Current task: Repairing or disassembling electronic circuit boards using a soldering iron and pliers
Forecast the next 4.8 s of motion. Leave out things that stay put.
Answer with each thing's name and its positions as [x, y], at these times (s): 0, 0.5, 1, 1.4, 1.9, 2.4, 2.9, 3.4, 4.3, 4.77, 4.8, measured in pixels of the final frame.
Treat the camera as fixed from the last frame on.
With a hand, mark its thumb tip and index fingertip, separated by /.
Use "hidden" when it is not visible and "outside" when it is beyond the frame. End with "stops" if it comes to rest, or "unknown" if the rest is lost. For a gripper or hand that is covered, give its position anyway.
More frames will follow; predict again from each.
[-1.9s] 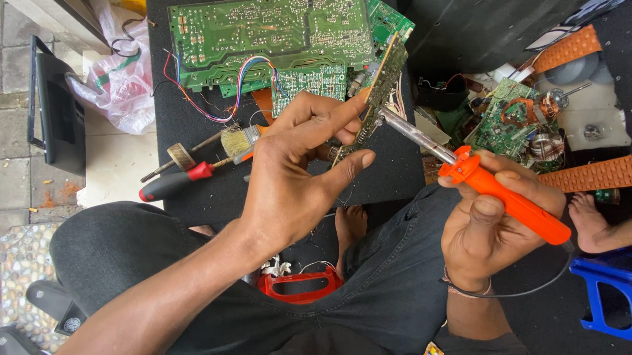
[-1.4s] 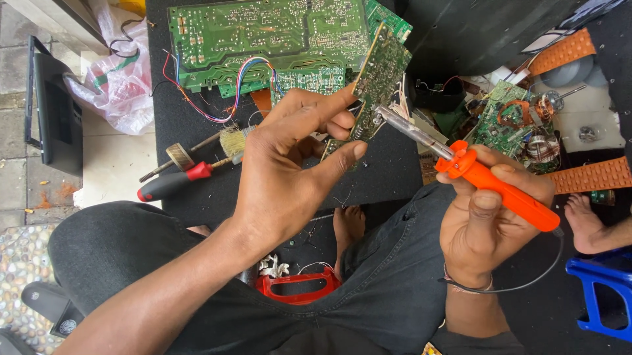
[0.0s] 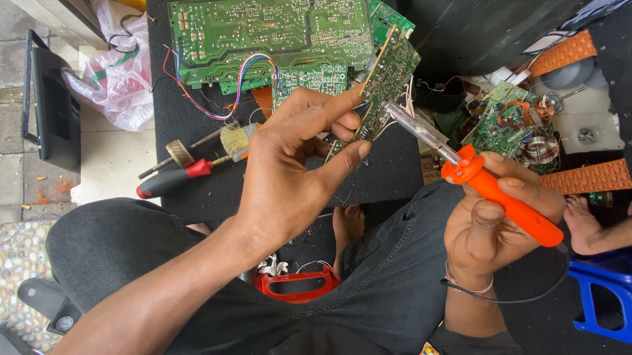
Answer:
green and yellow circuit board with white wires: [380, 91] [380, 94] [382, 98] [384, 104] [384, 105] [383, 104] [382, 103] [381, 102] [389, 98] [385, 97] [384, 97]
left hand: [364, 146]/[364, 90] [364, 147]/[365, 95] [368, 153]/[371, 94] [370, 156]/[374, 97] [370, 157]/[377, 101] [371, 156]/[373, 98] [371, 155]/[374, 97] [368, 155]/[375, 96] [369, 152]/[374, 96] [367, 151]/[370, 97] [366, 151]/[368, 97]
right hand: [490, 206]/[515, 191] [483, 206]/[511, 192] [488, 207]/[515, 191] [492, 203]/[520, 184] [492, 204]/[522, 186] [488, 204]/[518, 188] [488, 209]/[513, 195] [479, 212]/[507, 202] [504, 207]/[527, 191] [493, 213]/[516, 197] [490, 213]/[514, 197]

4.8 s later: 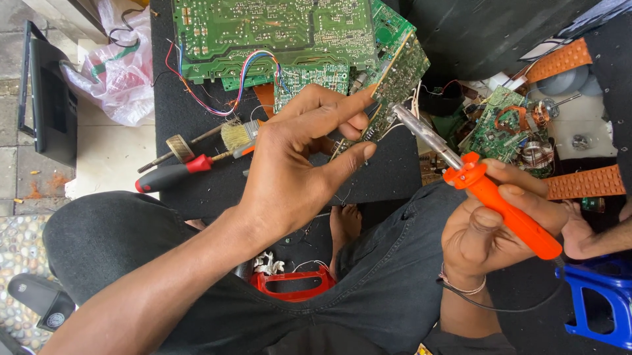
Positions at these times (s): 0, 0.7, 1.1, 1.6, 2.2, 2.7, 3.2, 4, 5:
orange soldering iron: [476, 180] [483, 176] [483, 176] [461, 190] [480, 190] [469, 185] [460, 186] [468, 186] [449, 186]
green and yellow circuit board with white wires: [389, 95] [388, 109] [386, 116] [374, 114] [374, 102] [378, 105] [376, 105] [383, 107] [376, 93]
left hand: [369, 148]/[374, 95] [363, 147]/[380, 103] [361, 144]/[379, 108] [346, 139]/[369, 104] [346, 132]/[365, 90] [350, 134]/[367, 93] [352, 139]/[369, 93] [359, 141]/[377, 100] [353, 137]/[369, 87]
right hand: [491, 211]/[514, 197] [503, 202]/[519, 182] [506, 197]/[518, 179] [469, 213]/[486, 195] [501, 211]/[522, 199] [482, 212]/[508, 203] [469, 215]/[497, 203] [478, 208]/[504, 199] [450, 213]/[475, 206]

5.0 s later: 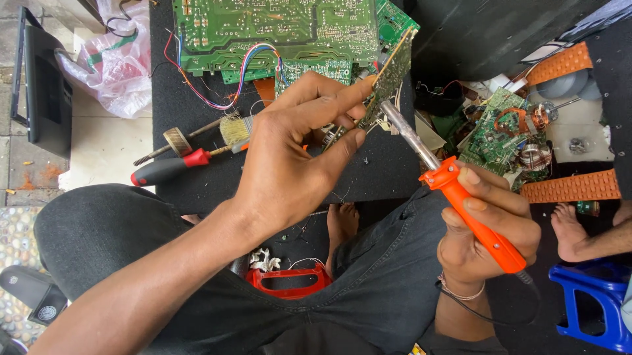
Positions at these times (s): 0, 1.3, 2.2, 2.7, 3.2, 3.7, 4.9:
orange soldering iron: [451, 185] [470, 148] [466, 153] [473, 147] [477, 151] [474, 153] [464, 166]
right hand: [452, 213]/[478, 206] [479, 179]/[506, 158] [476, 183]/[500, 169] [495, 174]/[508, 148] [500, 180]/[515, 156] [491, 180]/[511, 160] [476, 196]/[501, 182]

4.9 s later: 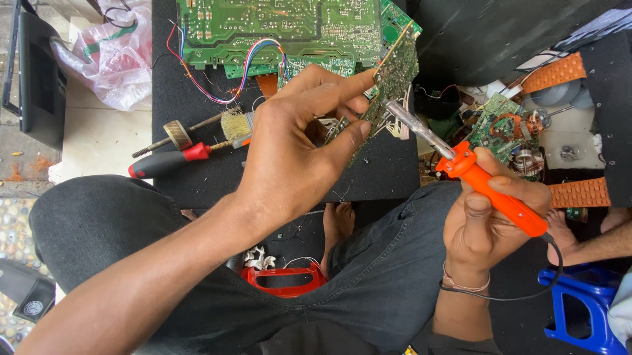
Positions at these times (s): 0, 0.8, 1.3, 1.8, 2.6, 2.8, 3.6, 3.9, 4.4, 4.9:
orange soldering iron: [466, 168] [465, 173] [465, 173] [458, 175] [451, 181] [454, 180] [465, 180] [467, 181] [472, 179] [456, 173]
left hand: [359, 127]/[378, 79] [361, 126]/[380, 80] [357, 127]/[383, 82] [358, 132]/[381, 82] [361, 128]/[382, 82] [360, 125]/[380, 81] [365, 127]/[387, 86] [363, 129]/[389, 88] [363, 131]/[393, 93] [361, 121]/[374, 78]
right hand: [478, 198]/[502, 185] [475, 201]/[503, 191] [474, 201]/[503, 193] [465, 202]/[494, 195] [454, 209]/[480, 204] [457, 207]/[485, 203] [475, 206]/[504, 203] [476, 205]/[505, 201] [480, 204]/[512, 196] [460, 201]/[491, 195]

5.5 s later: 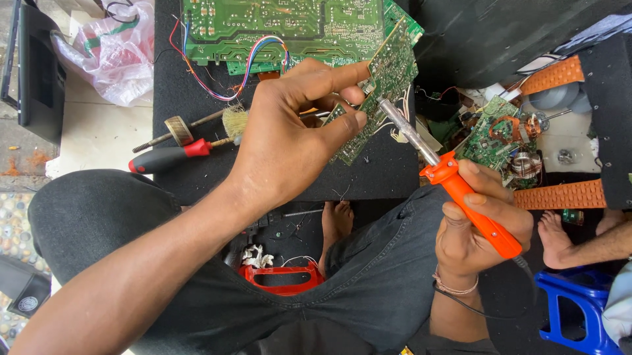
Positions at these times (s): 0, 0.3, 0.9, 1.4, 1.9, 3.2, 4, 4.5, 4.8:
orange soldering iron: [448, 177] [443, 182] [460, 181] [523, 176] [518, 153] [465, 154] [462, 158] [491, 150] [488, 152]
green and yellow circuit board with white wires: [380, 91] [379, 92] [392, 89] [416, 95] [432, 154] [420, 157] [419, 156] [443, 150] [440, 155]
left hand: [359, 117]/[373, 70] [361, 119]/[376, 74] [366, 120]/[389, 79] [368, 124]/[408, 103] [412, 209]/[443, 184] [409, 156]/[400, 163] [401, 153]/[391, 161] [413, 151]/[409, 134] [427, 178]/[427, 146]
right hand: [452, 206]/[480, 203] [444, 210]/[468, 207] [464, 207]/[495, 201] [550, 212]/[561, 204] [517, 181]/[520, 188] [457, 183]/[447, 178] [452, 179]/[437, 191] [501, 175]/[480, 175] [488, 184]/[473, 177]

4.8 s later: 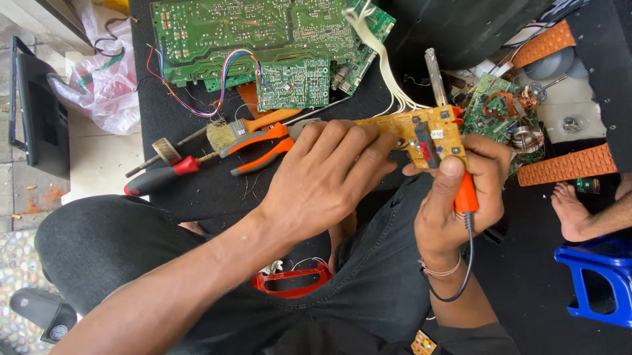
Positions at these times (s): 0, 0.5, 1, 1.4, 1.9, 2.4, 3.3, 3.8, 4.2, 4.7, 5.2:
orange soldering iron: [451, 128] [440, 131] [448, 127] [444, 123] [484, 147] [493, 179] [483, 181] [480, 184] [475, 185] [474, 177] [479, 157]
green and yellow circuit board with white wires: [405, 138] [398, 138] [403, 137] [387, 129] [341, 115] [337, 112] [334, 115] [343, 124] [349, 131] [356, 128] [353, 117]
left hand: [396, 162]/[390, 130] [392, 145]/[380, 138] [395, 152]/[360, 119] [373, 154]/[368, 106] [358, 143]/[383, 118] [360, 140]/[385, 120] [355, 162]/[375, 115] [360, 172]/[383, 134] [365, 176]/[379, 158] [370, 167]/[378, 139] [365, 147]/[344, 132]
right hand: [453, 160]/[443, 156] [435, 166]/[427, 157] [449, 164]/[438, 155] [444, 182]/[435, 152] [519, 190]/[532, 179] [483, 213]/[530, 224] [534, 218]/[577, 190] [525, 214]/[556, 188] [523, 214]/[540, 190] [520, 206]/[533, 184] [528, 186]/[531, 166]

